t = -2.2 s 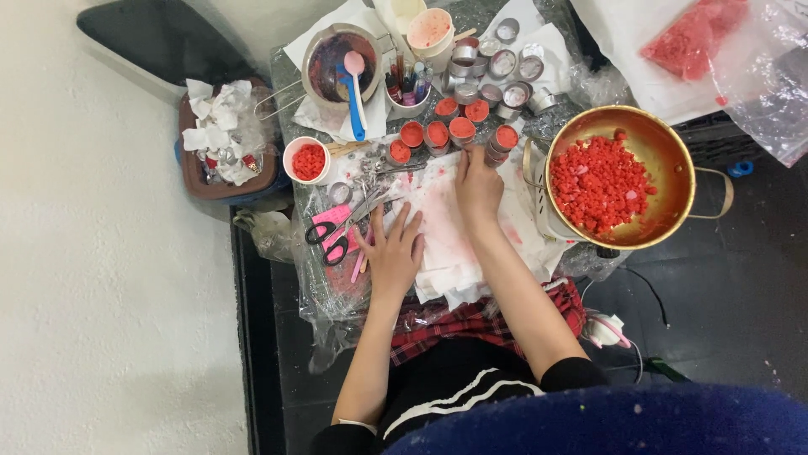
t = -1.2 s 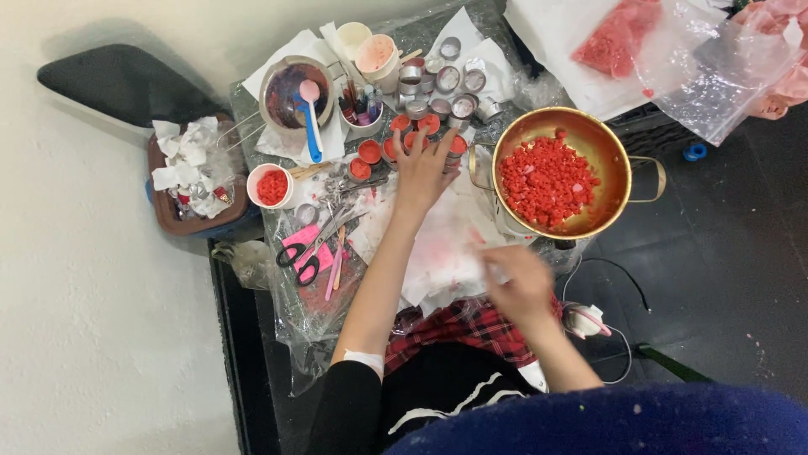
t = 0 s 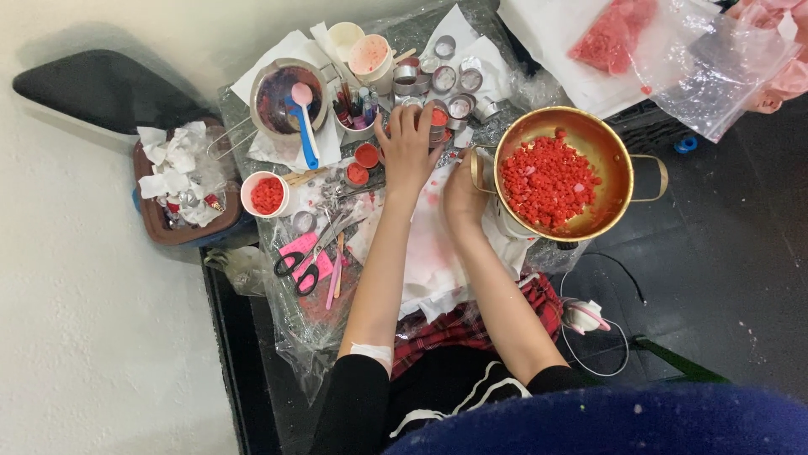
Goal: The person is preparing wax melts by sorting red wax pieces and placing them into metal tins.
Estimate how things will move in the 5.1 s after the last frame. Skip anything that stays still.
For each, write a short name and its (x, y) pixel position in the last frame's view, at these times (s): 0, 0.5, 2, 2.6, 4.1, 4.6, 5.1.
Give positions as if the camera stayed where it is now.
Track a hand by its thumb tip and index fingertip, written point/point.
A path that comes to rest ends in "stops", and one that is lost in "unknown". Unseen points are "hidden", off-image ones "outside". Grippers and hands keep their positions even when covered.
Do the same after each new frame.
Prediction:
metal tin of red wax: (437, 119) (441, 121) (385, 241) (383, 242) (553, 183) (554, 184) (541, 178)
metal tin of red wax: (437, 131) (440, 134) hidden (345, 247) stops
left hand: (440, 150)/(430, 104) (445, 150)/(431, 106) (403, 255)/(377, 224) (365, 256)/(337, 229) (550, 208)/(557, 164) (549, 211)/(557, 169) (539, 197)/(546, 160)
right hand: (463, 165)/(463, 158) (450, 159)/(454, 154) (572, 225)/(575, 215) (380, 259)/(381, 230) (556, 199)/(573, 167) (555, 201)/(569, 184) (577, 197)/(594, 193)

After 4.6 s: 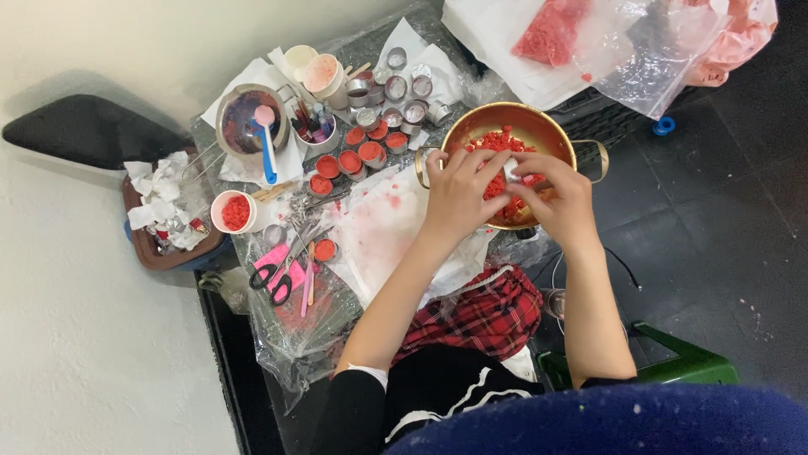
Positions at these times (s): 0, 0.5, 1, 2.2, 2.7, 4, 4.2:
metal tin of red wax: (510, 169) (496, 165) (499, 170) (308, 219) (331, 250) (367, 144) (369, 147)
left hand: (508, 196)/(508, 155) (495, 183)/(494, 147) (496, 186)/(497, 153) (322, 230)/(284, 206) (338, 260)/(320, 241) (376, 155)/(351, 133) (379, 160)/(354, 137)
right hand: (509, 184)/(519, 167) (531, 179)/(546, 173) (517, 183)/(511, 160) (534, 177)/(537, 177) (416, 219)/(410, 208) (354, 227)/(348, 216) (354, 226)/(348, 215)

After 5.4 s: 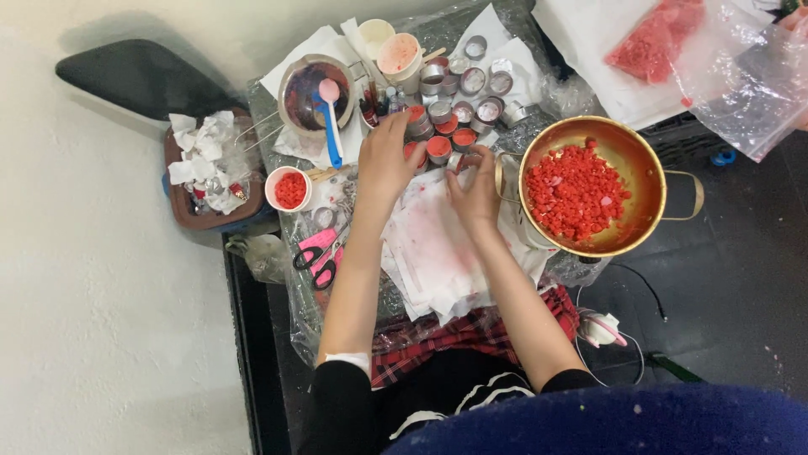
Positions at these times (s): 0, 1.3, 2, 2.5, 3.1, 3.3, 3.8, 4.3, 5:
metal tin of red wax: (460, 163) (454, 138) (443, 166) (441, 180) (438, 185) (440, 184) (545, 228) (608, 200) (598, 199)
left hand: (423, 145)/(407, 112) (375, 229)/(373, 225) (390, 203)/(387, 202) (371, 216)/(372, 211) (371, 226)/(365, 222) (370, 216)/(365, 212) (545, 182)/(557, 167) (578, 220)/(603, 181) (573, 213)/(596, 178)
right hand: (447, 172)/(473, 147) (449, 151)/(469, 113) (437, 177)/(454, 152) (434, 194)/(450, 166) (434, 195)/(447, 170) (434, 195)/(449, 170) (526, 247)/(585, 210) (590, 212)/(648, 180) (610, 199)/(622, 186)

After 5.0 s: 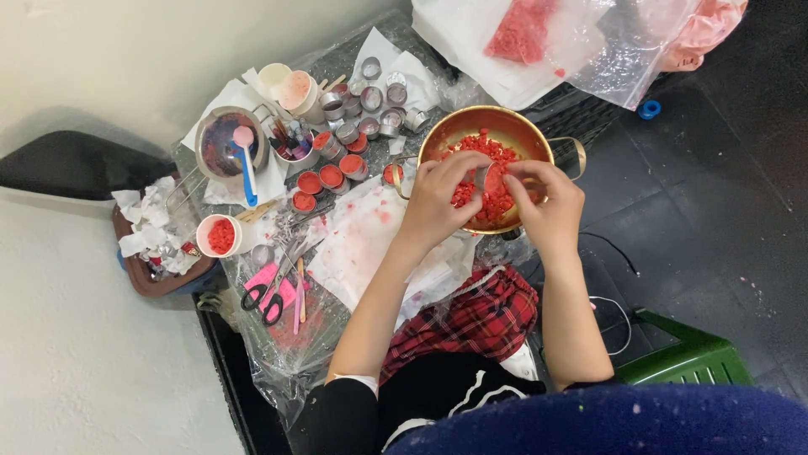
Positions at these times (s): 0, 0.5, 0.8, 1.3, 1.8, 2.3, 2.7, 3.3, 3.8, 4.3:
metal tin of red wax: (492, 178) (488, 181) (481, 181) (480, 179) (392, 175) (383, 181) (394, 173) (400, 185) stops
left hand: (479, 195)/(484, 160) (479, 200)/(488, 167) (478, 200)/(479, 168) (479, 199)/(475, 166) (406, 191)/(392, 158) (394, 194)/(371, 160) (405, 184)/(385, 158) (382, 188)/(381, 181) (453, 227)/(450, 221) (322, 283)/(317, 268)
right hand: (510, 175)/(516, 161) (503, 175)/(506, 167) (511, 171)/(515, 161) (491, 188)/(499, 180) (509, 180)/(508, 172) (512, 178)/(509, 167) (527, 181)/(519, 168) (525, 182)/(527, 178) (511, 211)/(513, 204) (390, 248)/(381, 240)

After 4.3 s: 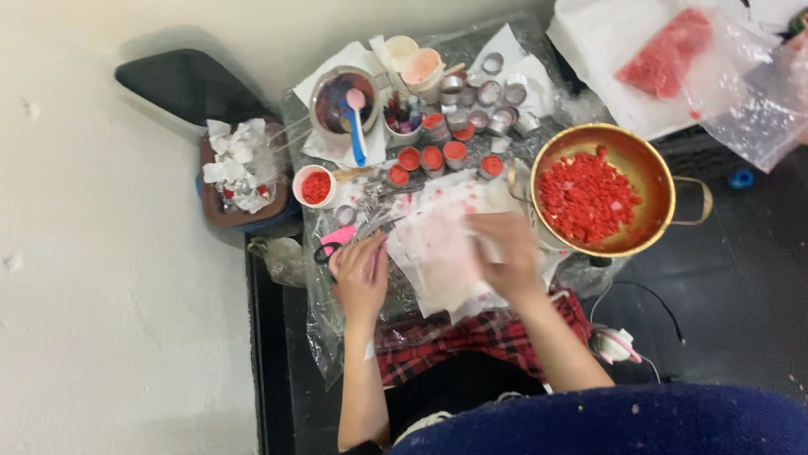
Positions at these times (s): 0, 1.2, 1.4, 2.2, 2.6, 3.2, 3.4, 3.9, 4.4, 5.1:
blue silicone spatula: (355, 135) (543, 211) (675, 262) (640, 288) (660, 272) (645, 265) (683, 249) (630, 272) (631, 288) (610, 252)
gold pot of red wax pieces: (602, 190) (602, 190) (602, 190) (622, 208) stops
left hand: (386, 251)/(386, 236) (412, 243)/(404, 226) (468, 246)/(453, 213) (511, 228)/(504, 191) (512, 238)/(510, 216) (516, 253)/(509, 234) (516, 260)/(511, 234) (523, 273)/(514, 253) (534, 279)/(521, 264) (539, 282)/(527, 268)
right hand: (473, 234)/(472, 224) (581, 218)/(599, 217) (730, 286)/(741, 281) (683, 278)/(659, 292) (699, 258)/(691, 251) (691, 261)/(671, 252) (701, 247)/(698, 235) (676, 258)/(656, 258) (667, 284)/(640, 289) (627, 258)/(619, 250)

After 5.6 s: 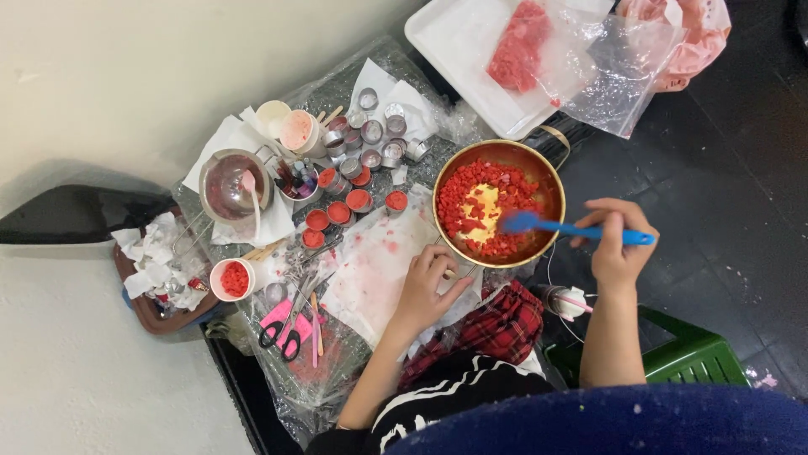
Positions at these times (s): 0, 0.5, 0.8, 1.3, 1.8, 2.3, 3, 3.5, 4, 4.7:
blue silicone spatula: (576, 230) (612, 222) (564, 253) (560, 201) (527, 191) (530, 208) (522, 210) (551, 199) (557, 199) (527, 220)
right hand: (598, 215)/(579, 209) (642, 215)/(630, 208) (589, 233)/(574, 229) (590, 189)/(575, 189) (548, 184)/(536, 186) (560, 192)/(540, 191) (536, 191)/(526, 195) (560, 190)/(552, 184) (563, 190)/(554, 188) (555, 195)/(545, 192)

